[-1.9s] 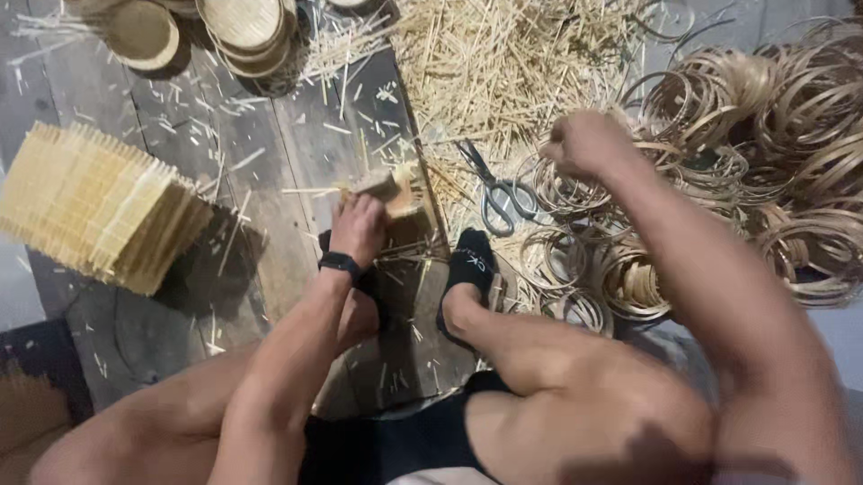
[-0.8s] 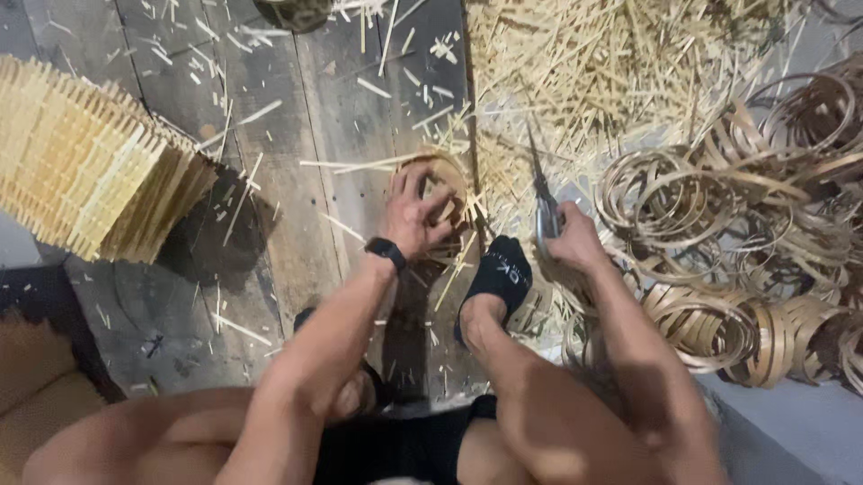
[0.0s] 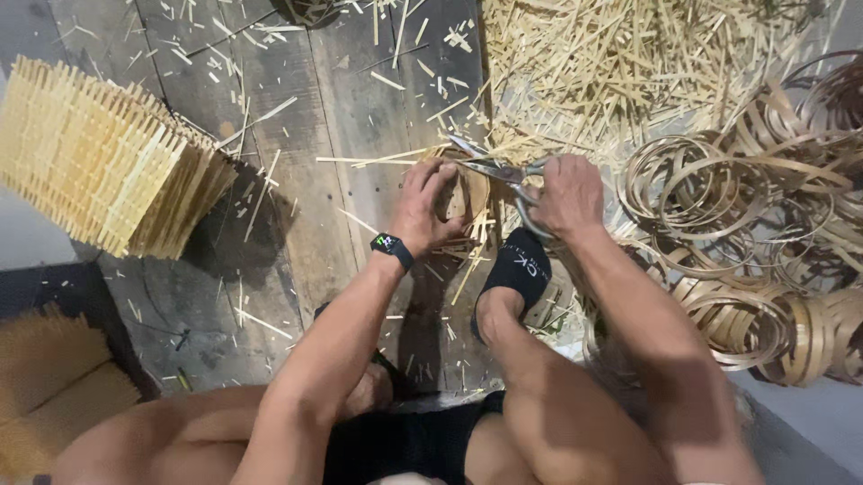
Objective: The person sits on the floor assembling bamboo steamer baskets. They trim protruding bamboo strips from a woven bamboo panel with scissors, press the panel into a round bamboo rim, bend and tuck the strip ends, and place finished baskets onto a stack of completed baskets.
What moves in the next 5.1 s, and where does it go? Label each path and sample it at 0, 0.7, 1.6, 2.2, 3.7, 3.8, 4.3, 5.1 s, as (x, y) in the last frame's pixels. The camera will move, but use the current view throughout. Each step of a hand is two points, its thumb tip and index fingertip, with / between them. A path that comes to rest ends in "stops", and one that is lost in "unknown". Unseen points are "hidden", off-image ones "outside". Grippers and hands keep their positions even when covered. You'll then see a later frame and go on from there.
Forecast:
large metal scissors: (512, 179) (514, 179) (514, 186) (520, 187) (572, 153) stops
round wooden mold with block handle: (454, 193) (458, 192) (448, 189) (448, 189) (452, 204) (449, 224) (454, 218) (448, 198)
round woven bamboo basket: (454, 190) (456, 192) (447, 187) (446, 188) (454, 199) (453, 211) (457, 210) (447, 198)
left hand: (457, 220)/(453, 169) (448, 214)/(454, 165) (458, 218)/(457, 173) (446, 220)/(451, 172) (440, 171)/(433, 155) (446, 178)/(445, 174) (447, 174)/(446, 170) (423, 217)/(424, 215)
right hand: (535, 194)/(554, 180) (537, 196)/(560, 180) (532, 197)/(547, 177) (539, 202)/(552, 192) (518, 203)/(526, 192) (485, 206)/(490, 195) (489, 199)/(491, 199) (481, 216)/(483, 216)

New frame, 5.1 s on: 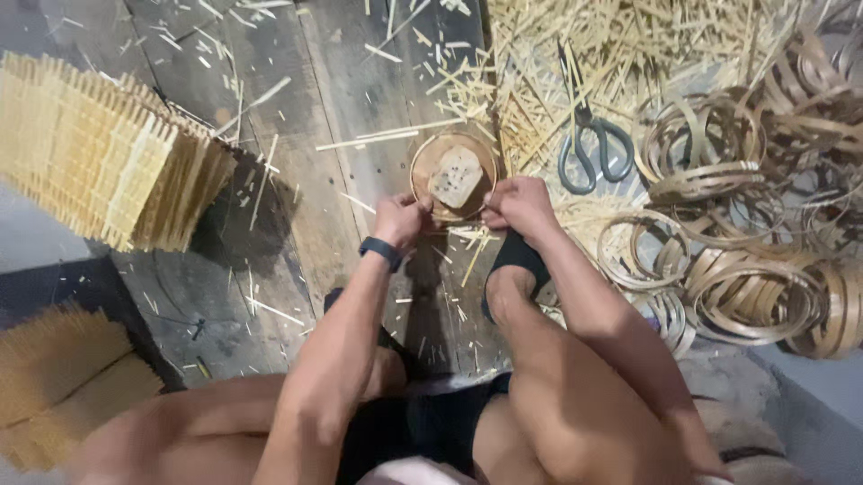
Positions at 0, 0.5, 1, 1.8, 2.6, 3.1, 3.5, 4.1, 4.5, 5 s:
round wooden mold with block handle: (454, 175) (481, 159) (500, 174) (444, 142) hidden hidden hidden hidden hidden hidden
round woven bamboo basket: (453, 175) (461, 146) outside outside stops
woven bamboo panel: hidden hidden hidden hidden (422, 146) (436, 153) (427, 168) (442, 149) stops
left hand: (430, 196)/(431, 194) (450, 149)/(453, 135) (264, 10)/(314, 30) (304, 120)/(259, 76) (438, 192)/(449, 177) (402, 164)/(390, 153) (384, 176)/(359, 158) (337, 134)/(313, 117) (388, 115)/(371, 91) (472, 144)/(469, 122)
right hand: (490, 192)/(492, 192) (469, 178)/(477, 176) (521, 169)/(508, 185) (476, 153)/(475, 152) (493, 141)/(486, 142) (479, 160)/(487, 148) (573, 168)/(594, 148) (846, 195)/(853, 181) outside outside

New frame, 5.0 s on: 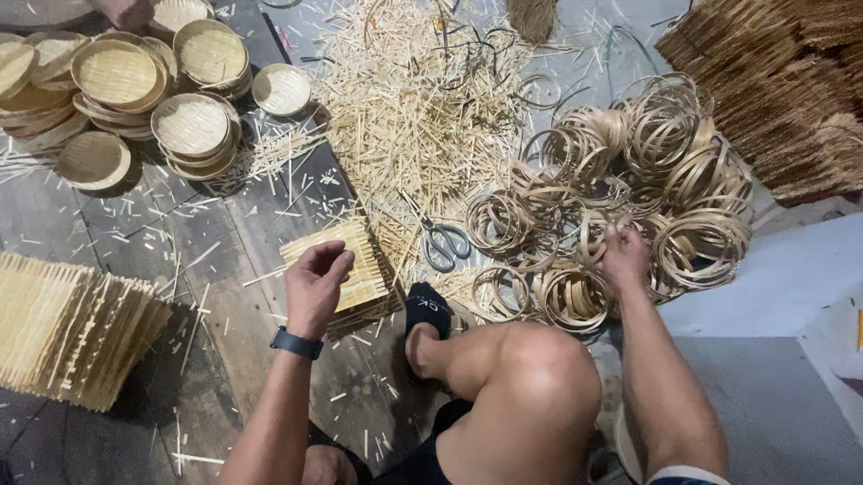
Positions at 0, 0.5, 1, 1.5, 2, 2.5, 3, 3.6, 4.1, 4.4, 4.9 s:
round bamboo rim: (605, 238) (604, 211) (403, 214) (338, 203) (325, 243) (352, 263) (310, 219) (317, 243) (341, 279) stops
left hand: (347, 255)/(343, 245) (365, 251)/(359, 241) (374, 222)/(388, 214) (290, 223)/(303, 214) (274, 181)/(291, 190) (237, 180)/(296, 222) (240, 189)/(255, 202) (265, 226)/(271, 234) (307, 288)/(300, 284) stops
right hand: (610, 228)/(606, 233) (607, 218)/(596, 230) (537, 220)/(523, 237) (485, 214)/(488, 195) (349, 218)/(337, 214) (290, 211)/(294, 209) (341, 164)/(336, 192) (352, 225)/(352, 225) (370, 264)/(370, 255) stops

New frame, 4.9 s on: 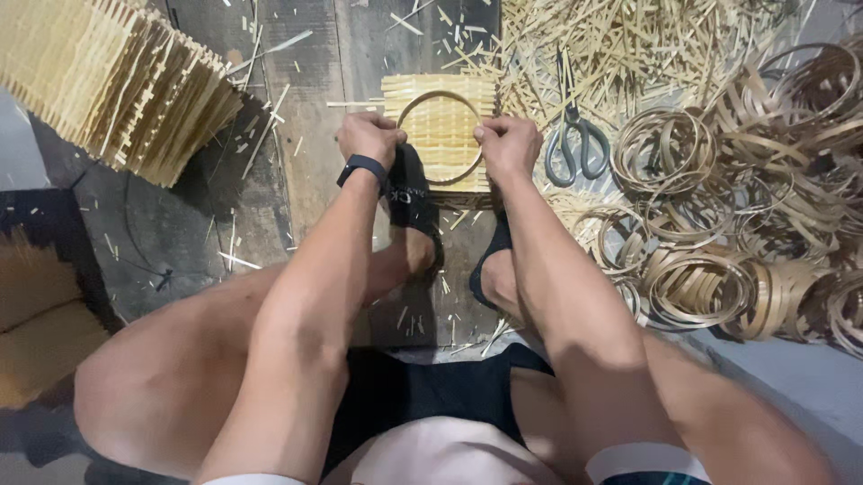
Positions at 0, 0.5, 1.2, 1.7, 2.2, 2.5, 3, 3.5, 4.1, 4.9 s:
large metal scissors: (570, 121) (570, 121) (570, 121) (570, 121) (570, 121) (570, 121) (570, 121) (560, 116) (586, 168) (640, 62)
round wooden mold with block handle: hidden hidden hidden hidden hidden hidden hidden (419, 138) (438, 140) (426, 153)
woven bamboo panel: (438, 133) (438, 133) (452, 137) (454, 140) (447, 141) (437, 146) (447, 128) (422, 138) (439, 131) (439, 141)
round bamboo rim: (440, 137) (443, 139) (453, 152) (448, 155) (444, 158) (440, 159) (444, 129) (421, 138) (439, 141) (428, 150)
pile of bamboo offcuts: (627, 40) (627, 40) (627, 40) (627, 40) (627, 40) (627, 40) (627, 40) (627, 40) (627, 40) outside
left hand: (402, 133)/(392, 124) (403, 134)/(394, 125) (454, 99)/(452, 98) (449, 98)/(442, 104) (449, 92)/(424, 86) (407, 111)/(398, 120) (431, 97)/(415, 82) (406, 176)/(405, 150) (443, 162)/(453, 120) (456, 171)/(426, 137)
right hand: (478, 129)/(486, 123) (481, 128)/(487, 121) (441, 187)/(437, 203) (479, 132)/(483, 142) (463, 98)/(469, 113) (410, 105)/(429, 113) (636, 74)/(648, 65) (548, 163)/(571, 142) (561, 188)/(569, 201) (610, 62)/(625, 87)

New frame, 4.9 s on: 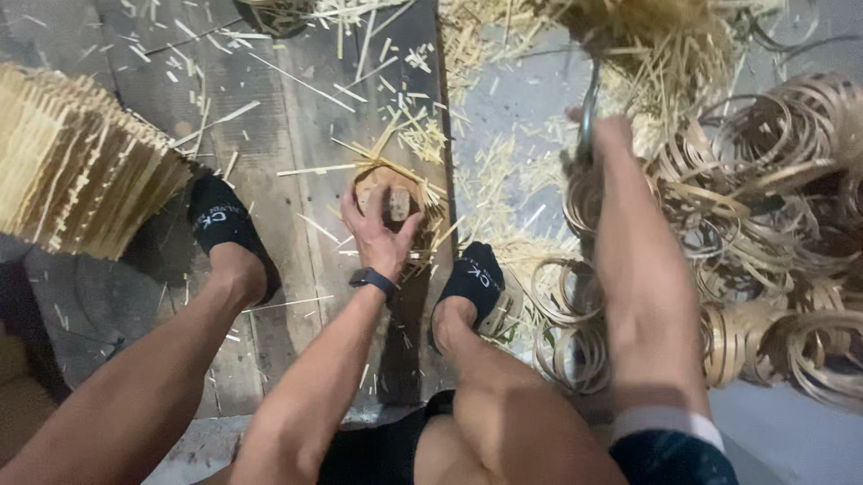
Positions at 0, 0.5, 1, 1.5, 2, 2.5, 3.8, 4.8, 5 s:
large metal scissors: (591, 108) (486, 222) (473, 201) (476, 199) (472, 200) (480, 202) (472, 197) (469, 198) (465, 199)
round wooden mold with block handle: (387, 202) (417, 205) (422, 207) (416, 202) (414, 205) (415, 213) (400, 200) stops
woven bamboo panel: (388, 199) (417, 201) (419, 203) (413, 200) (411, 202) (413, 210) (398, 200) (399, 203) (404, 202)
round bamboo rim: (388, 199) (417, 201) (419, 203) (413, 200) (411, 202) (413, 210) (398, 200) (399, 203) (404, 202)
pile of bamboo offcuts: (647, 34) (556, 95) stops
left hand: (417, 218)/(385, 187) (426, 228)/(407, 184) (419, 233)/(419, 186) (422, 225)/(404, 184) (406, 228)/(407, 183) (405, 232)/(420, 200) (399, 224)/(388, 179) (413, 237)/(417, 200) (424, 231)/(424, 205)
right hand: (562, 108)/(580, 130) (492, 240)/(515, 216) (501, 215)/(520, 203) (503, 210)/(512, 199) (498, 213)/(510, 198) (501, 216)/(512, 196) (495, 216)/(503, 202) (500, 214)/(505, 201) (486, 219)/(503, 200)

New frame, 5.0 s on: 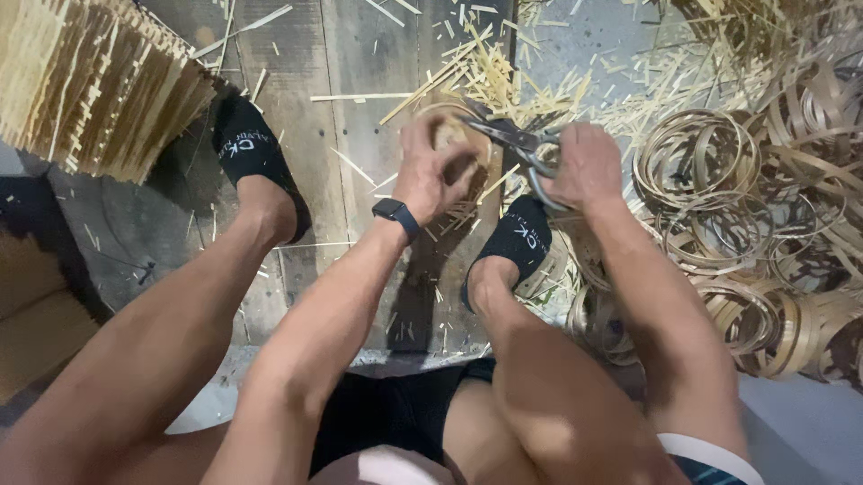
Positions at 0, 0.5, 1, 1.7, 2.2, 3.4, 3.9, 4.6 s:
large metal scissors: (523, 145) (580, 120) (581, 107) stops
round wooden mold with block handle: (453, 143) (448, 159) (465, 188) (453, 163) (472, 161) (483, 171) (445, 135) (446, 129)
woven bamboo panel: (452, 143) (448, 153) (465, 175) (452, 164) (457, 147) hidden hidden hidden
round bamboo rim: (452, 143) (448, 153) (465, 175) (452, 164) (457, 147) hidden hidden hidden
left hand: (470, 178)/(474, 148) (436, 130)/(417, 103) (453, 139)/(456, 127) (431, 174)/(440, 169) (456, 138)/(454, 133) outside (381, 96)/(368, 81) outside
right hand: (539, 169)/(563, 148) (555, 153)/(603, 147) (496, 169)/(499, 165) (485, 184)/(485, 188) (461, 180)/(475, 168) (498, 170)/(490, 166) (471, 144)/(469, 146) (484, 148)/(476, 165)

